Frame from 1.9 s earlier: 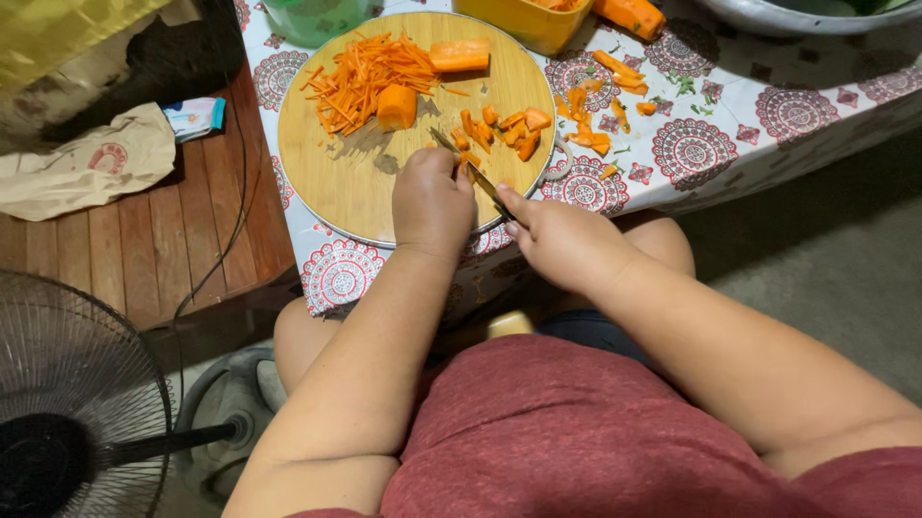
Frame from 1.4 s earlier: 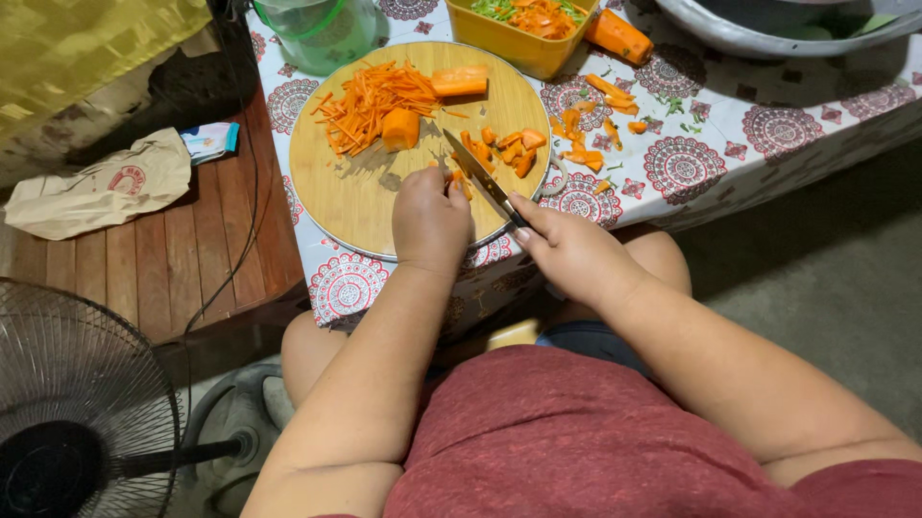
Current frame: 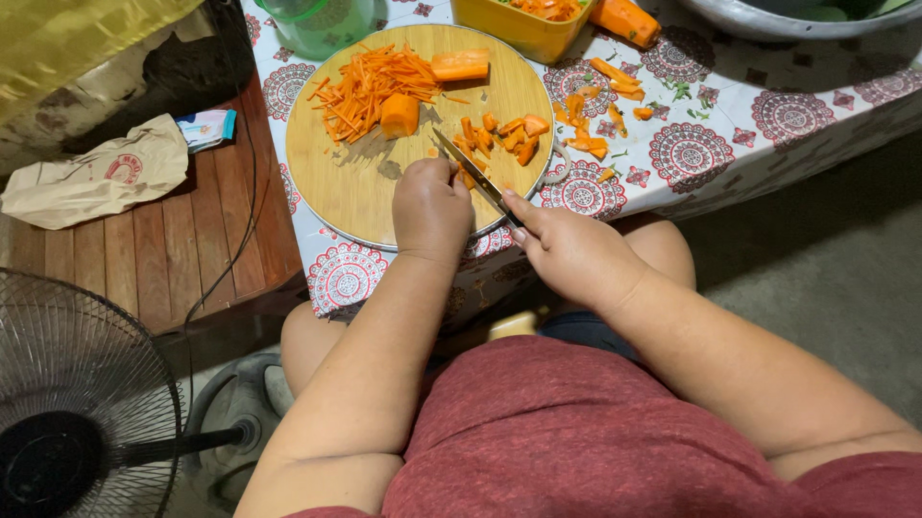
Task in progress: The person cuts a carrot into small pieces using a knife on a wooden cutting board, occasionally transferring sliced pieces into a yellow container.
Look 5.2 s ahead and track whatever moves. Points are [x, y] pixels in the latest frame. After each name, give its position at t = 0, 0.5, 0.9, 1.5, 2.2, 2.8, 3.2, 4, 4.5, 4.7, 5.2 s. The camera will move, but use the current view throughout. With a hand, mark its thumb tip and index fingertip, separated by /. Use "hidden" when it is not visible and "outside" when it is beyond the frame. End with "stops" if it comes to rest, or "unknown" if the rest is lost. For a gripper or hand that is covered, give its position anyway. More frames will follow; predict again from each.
black-handled kitchen knife: [490, 191] [487, 196] [501, 185] [507, 178] [541, 111] [521, 153] [500, 187] [580, 99] [576, 108] [572, 113] [492, 215]
small carrot piece: [464, 176] [459, 172] [454, 167] [451, 164] [448, 168] stops
short carrot strip: hidden hidden hidden hidden hidden hidden hidden hidden hidden [461, 77] [373, 144]
left hand: [456, 177]/[454, 174] [455, 176]/[454, 173] [445, 167]/[444, 162] [444, 180]/[443, 157] [437, 187]/[439, 165] [437, 176]/[435, 144] [478, 163]/[426, 123] [536, 136]/[540, 128] [533, 131]/[536, 130] [483, 75]/[483, 57] [374, 144]/[368, 128]
right hand: [514, 235]/[501, 198] [509, 236]/[493, 198] [521, 219]/[507, 183] [536, 223]/[528, 179] [552, 169]/[561, 130] [546, 201]/[540, 164] [536, 225]/[513, 200] [574, 165]/[583, 117] [575, 172]/[585, 124] [573, 173]/[582, 126] [527, 254]/[507, 220]

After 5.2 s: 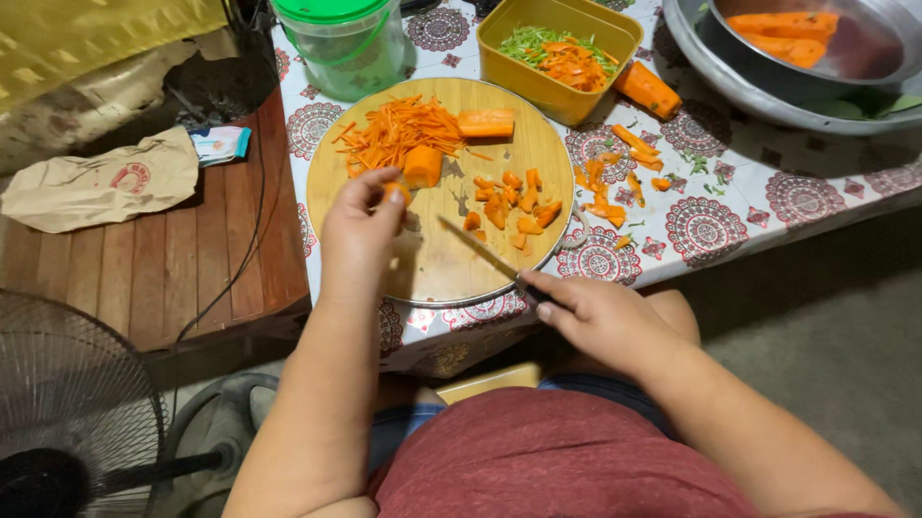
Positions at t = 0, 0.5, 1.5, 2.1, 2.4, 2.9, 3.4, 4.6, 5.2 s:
black-handled kitchen knife: [509, 272] [524, 249] [505, 276] [497, 272] [508, 275] [502, 273] [507, 272] [502, 273] [491, 264]
short carrot strip: [396, 191] [461, 234] [455, 230] [458, 236] stops
left hand: [397, 192]/[392, 174] [463, 245]/[458, 210] [451, 242]/[449, 237] stops
right hand: [542, 316]/[524, 277] [550, 285]/[538, 250] [528, 321]/[517, 278] [517, 315]/[503, 269] [532, 321]/[517, 276] [526, 317]/[508, 271] [528, 313]/[513, 270] [526, 315]/[510, 274] [512, 303]/[493, 262]

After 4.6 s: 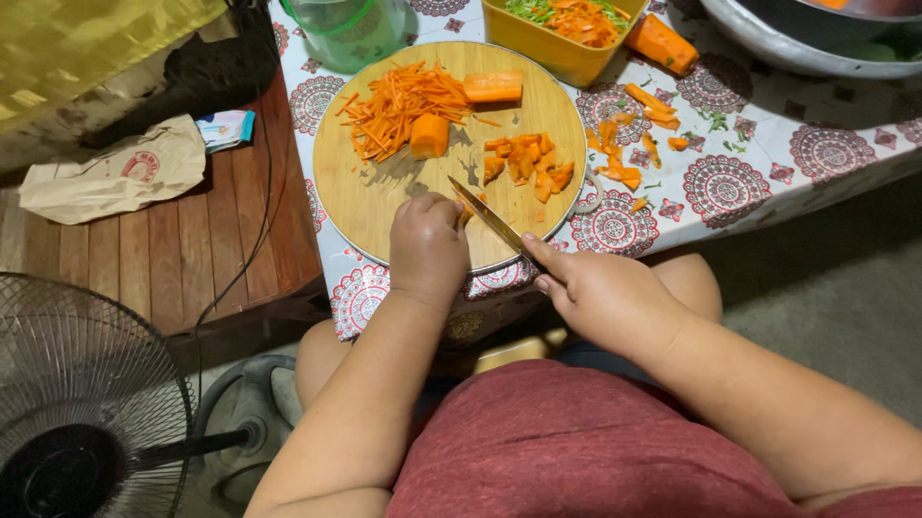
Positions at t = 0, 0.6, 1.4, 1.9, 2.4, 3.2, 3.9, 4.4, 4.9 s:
black-handled kitchen knife: [514, 242] [502, 233] [510, 243] [510, 245] [511, 245] [514, 243] [504, 242] [514, 237] [549, 156]
left hand: [460, 215]/[460, 214] [459, 217]/[461, 212] [454, 216]/[455, 210] [454, 216]/[457, 213] [453, 219]/[454, 216] [452, 214]/[450, 214] [454, 214]/[452, 217] [443, 213]/[448, 212] [424, 210]/[413, 181]
right hand: [541, 284]/[522, 243] [525, 272]/[504, 231] [542, 287]/[519, 245] [538, 284]/[517, 243] [542, 290]/[520, 247] [541, 285]/[518, 243] [531, 282]/[507, 241] [545, 278]/[522, 235] [581, 198]/[577, 159]

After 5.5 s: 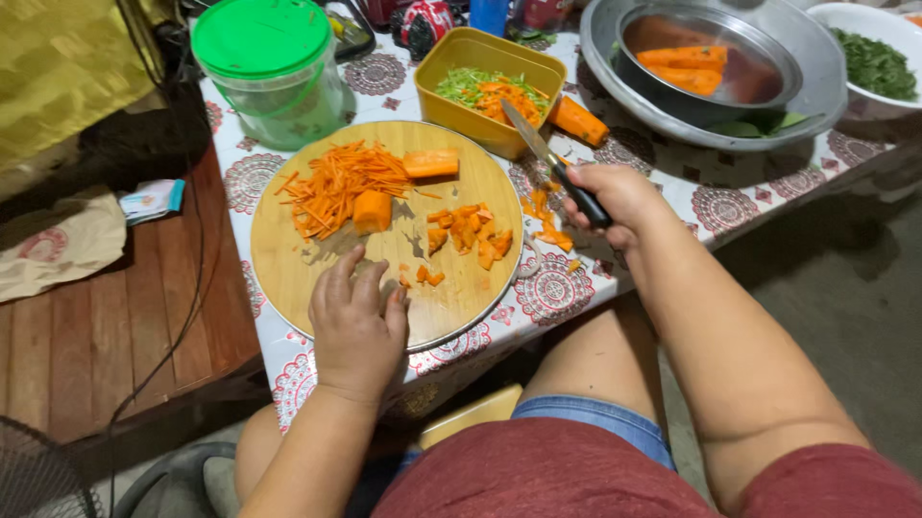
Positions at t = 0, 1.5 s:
black-handled kitchen knife: [552, 160] [484, 302]
short carrot strip: [403, 276] [441, 271]
left hand: [399, 294]/[383, 266] [434, 274]/[440, 259]
right hand: [572, 172]/[570, 182] [515, 345]/[496, 308]

